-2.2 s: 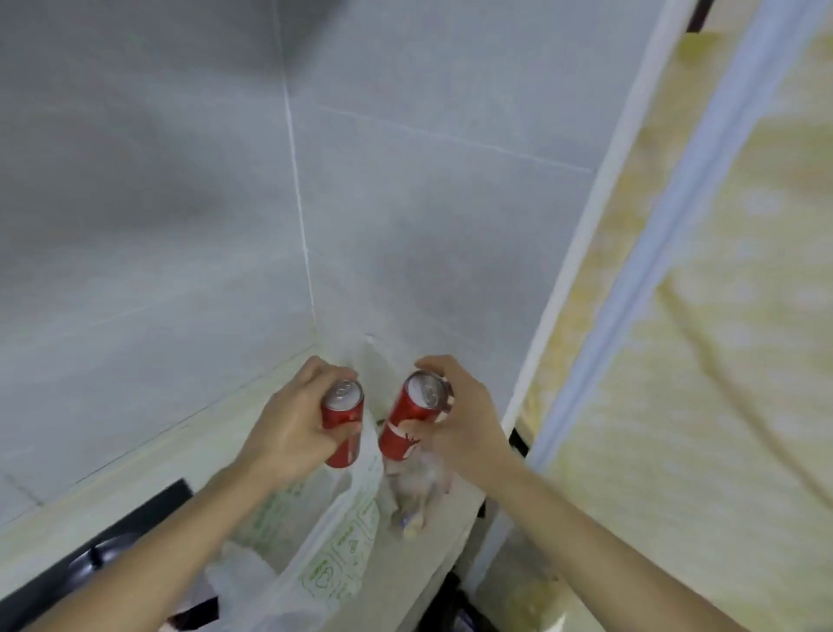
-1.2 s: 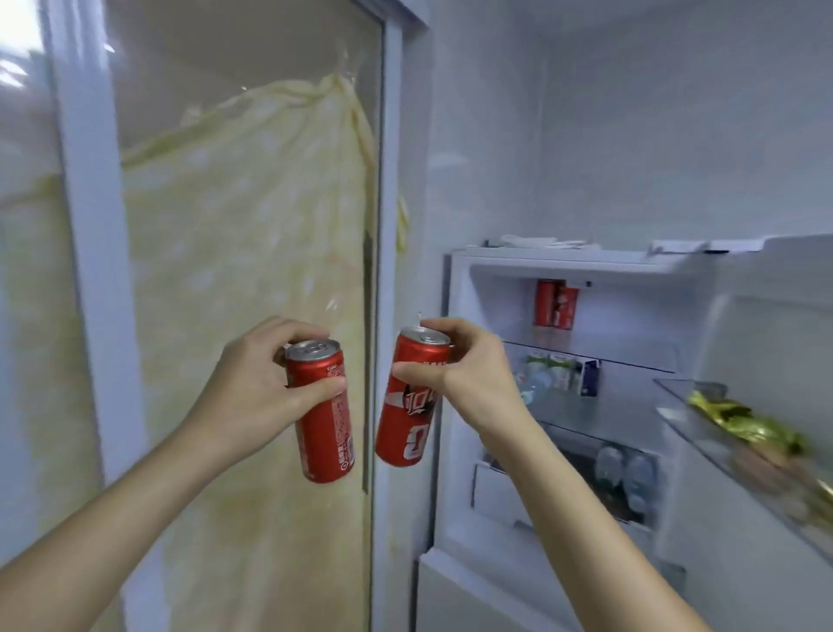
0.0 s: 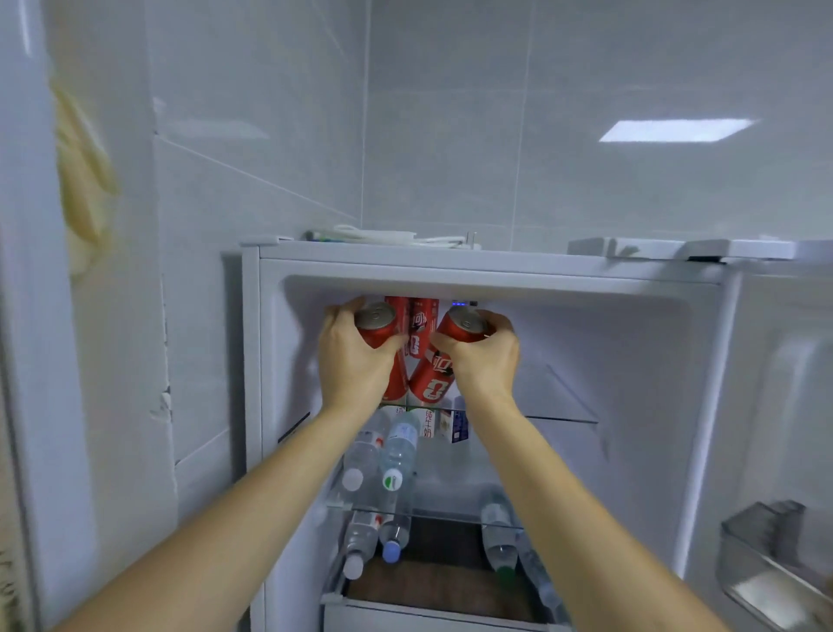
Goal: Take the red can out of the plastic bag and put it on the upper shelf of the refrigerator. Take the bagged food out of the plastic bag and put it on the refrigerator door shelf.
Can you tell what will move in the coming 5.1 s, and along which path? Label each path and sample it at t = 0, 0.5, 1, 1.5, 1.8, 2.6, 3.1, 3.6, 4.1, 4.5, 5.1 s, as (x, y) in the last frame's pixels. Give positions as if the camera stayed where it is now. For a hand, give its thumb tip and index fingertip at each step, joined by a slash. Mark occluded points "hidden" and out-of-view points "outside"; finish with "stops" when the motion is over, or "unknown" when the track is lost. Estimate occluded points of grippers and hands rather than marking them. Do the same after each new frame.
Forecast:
red soda can: (383, 349) (386, 332) (392, 330) (400, 323) (398, 324) (394, 329) (394, 329) hidden hidden hidden hidden
red soda can: (445, 354) (425, 351) (422, 342) (423, 332) (423, 332) (424, 332) (424, 332) hidden hidden hidden hidden
left hand: (408, 335)/(371, 301) (406, 320)/(387, 301) (403, 317)/(386, 299) (411, 328)/(383, 301) (412, 331)/(382, 301) (381, 393)/(380, 350) outside unknown
right hand: (431, 335)/(469, 316) (413, 325)/(442, 313) (407, 332)/(421, 326) (413, 324)/(434, 323) (413, 324)/(435, 324) (415, 392)/(434, 371) outside/(151, 596) unknown

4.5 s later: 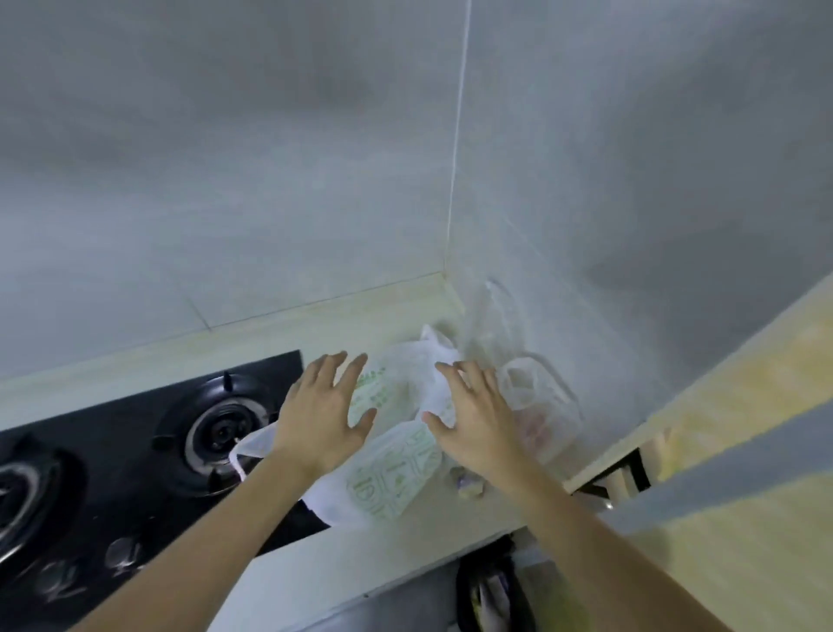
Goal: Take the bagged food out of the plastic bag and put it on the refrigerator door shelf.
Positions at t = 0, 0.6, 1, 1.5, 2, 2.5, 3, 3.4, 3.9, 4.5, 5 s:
white plastic bag with green print: (377, 437) (351, 383) (343, 337) stops
translucent plastic bag with red print: (521, 410) (521, 410) (521, 410) (521, 410) (483, 400) (413, 365) (339, 413) (351, 422) (380, 427) (361, 429) (369, 425)
cream snack packet with brown logo: hidden hidden hidden (476, 365) (476, 365) (399, 395) (295, 435) (294, 426) (293, 414) (292, 396) (292, 396)
left hand: (375, 409)/(362, 356) (369, 470)/(350, 413) (346, 395)/(332, 353) (468, 314)/(467, 271) (473, 296)/(465, 301) (329, 259)/(324, 267) (248, 371)/(258, 345) (302, 414)/(331, 402) (327, 477)/(359, 460) (327, 435)/(308, 430) (305, 453)/(337, 430)
right hand: (425, 413)/(440, 363) (377, 460)/(392, 408) (364, 390)/(378, 347) (479, 369)/(485, 331) (546, 368)/(531, 371) (475, 296)/(455, 301) (394, 331)/(418, 348) (377, 396)/(377, 397) (416, 395)/(411, 404) (415, 424)/(451, 427) (406, 401)/(400, 393)

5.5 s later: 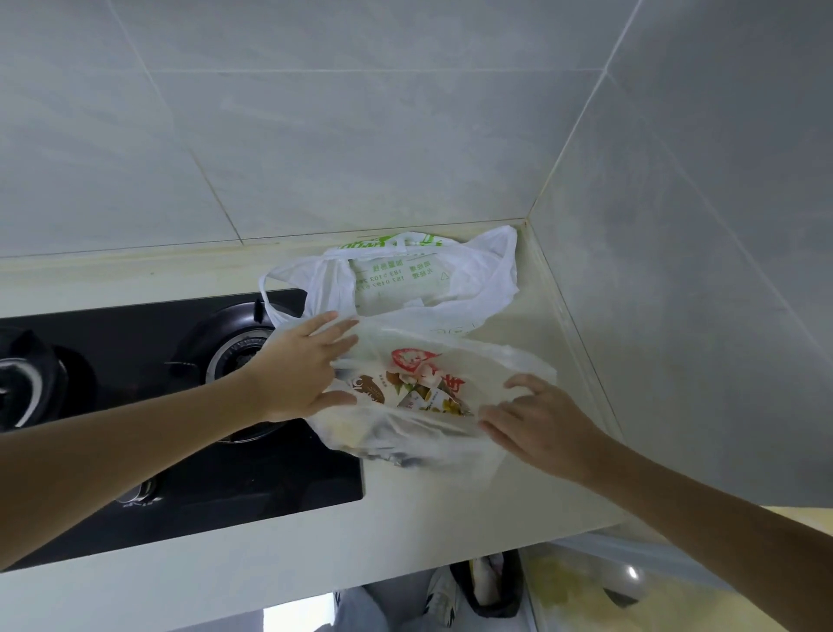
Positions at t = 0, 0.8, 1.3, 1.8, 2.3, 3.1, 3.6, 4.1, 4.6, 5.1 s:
translucent plastic bag with red print: (419, 401) (409, 430) (450, 412) (444, 412) (441, 399) stops
cream snack packet with brown logo: (362, 394) (362, 394) (362, 394) (362, 394) (362, 394) (429, 398) (480, 404) hidden hidden hidden
gold and white snack packet: hidden (470, 432) (470, 432) (470, 432) (470, 432) (442, 430) (508, 415) outside hidden hidden
left hand: (358, 399)/(318, 383) (326, 474)/(351, 391) (407, 444)/(413, 364) (385, 449)/(394, 364) (382, 401)/(370, 373) (393, 424)/(408, 405) (463, 328)/(461, 334) outside unknown
right hand: (484, 416)/(492, 417) (490, 484)/(457, 404) (513, 446)/(508, 363) (517, 448)/(491, 368) (534, 365)/(525, 351) (454, 425)/(453, 418) (521, 397)/(515, 399) outside unknown

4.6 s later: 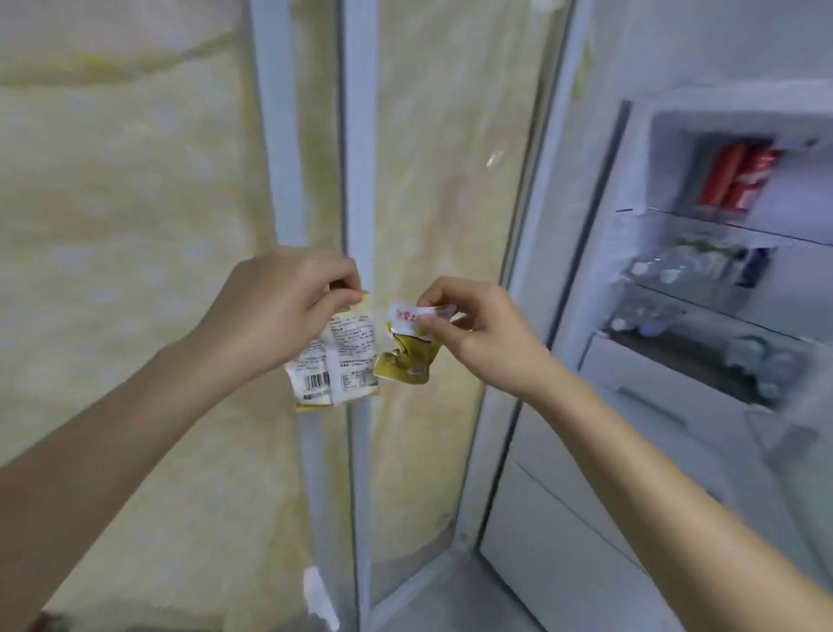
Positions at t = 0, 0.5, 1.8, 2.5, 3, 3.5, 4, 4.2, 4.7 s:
cream snack packet with brown logo: (333, 354) (752, 360) outside stops
gold and white snack packet: (411, 344) (806, 380) hidden hidden hidden hidden hidden hidden hidden
left hand: (357, 292)/(353, 300) (803, 314)/(798, 319) (657, 323)/(648, 296) outside unknown
right hand: (424, 317)/(425, 325) outside (694, 335)/(711, 319) (51, 487)/(61, 409) outside outside outside outside outside

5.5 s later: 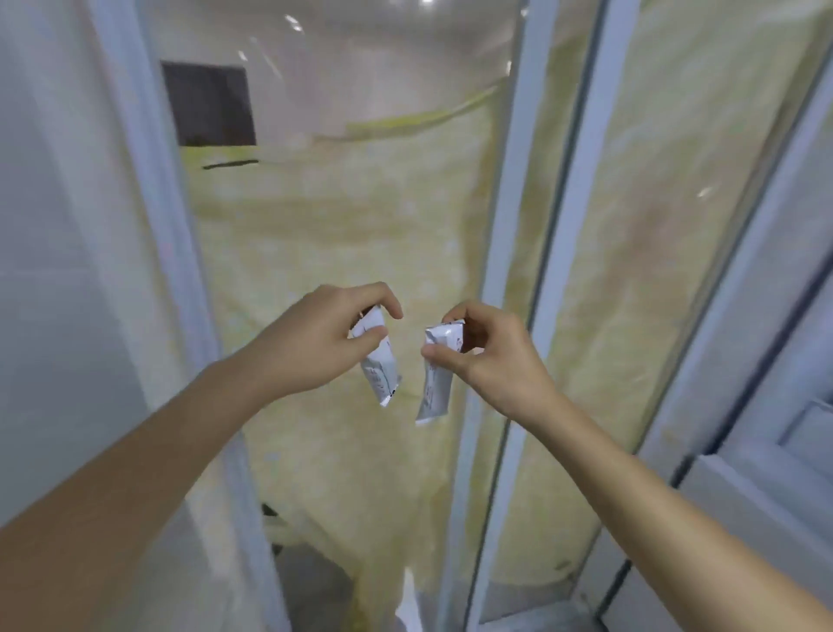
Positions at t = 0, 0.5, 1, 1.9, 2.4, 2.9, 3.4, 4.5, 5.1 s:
slim white snack packet: (376, 356) outside outside hidden hidden hidden hidden hidden hidden
slim white snack packet: (439, 371) outside outside hidden hidden hidden hidden hidden hidden
small black snack packet: outside outside outside outside outside outside outside outside (434, 361)
gold and white snack packet: hidden hidden hidden hidden hidden hidden hidden outside (500, 372)
left hand: (381, 327)/(399, 322) outside outside outside (441, 414)/(429, 356) outside outside outside (425, 346)/(431, 352)
right hand: (422, 351)/(444, 341) outside outside outside (478, 403)/(479, 364) outside/(8, 573) outside outside (481, 366)/(497, 337)

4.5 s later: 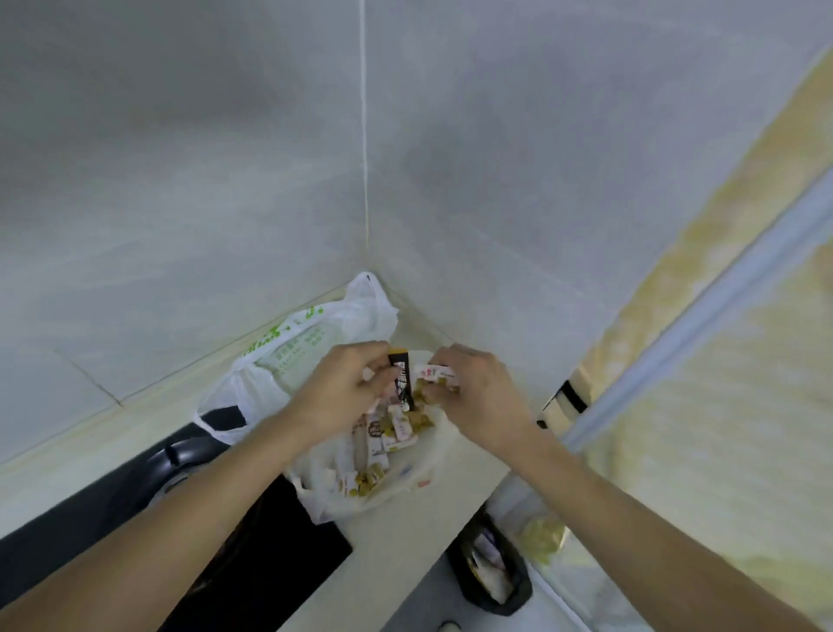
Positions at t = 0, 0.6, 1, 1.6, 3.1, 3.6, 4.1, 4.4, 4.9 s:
small black snack packet: (402, 381) outside hidden hidden hidden hidden hidden hidden hidden
left hand: (393, 370)/(393, 379) outside unknown

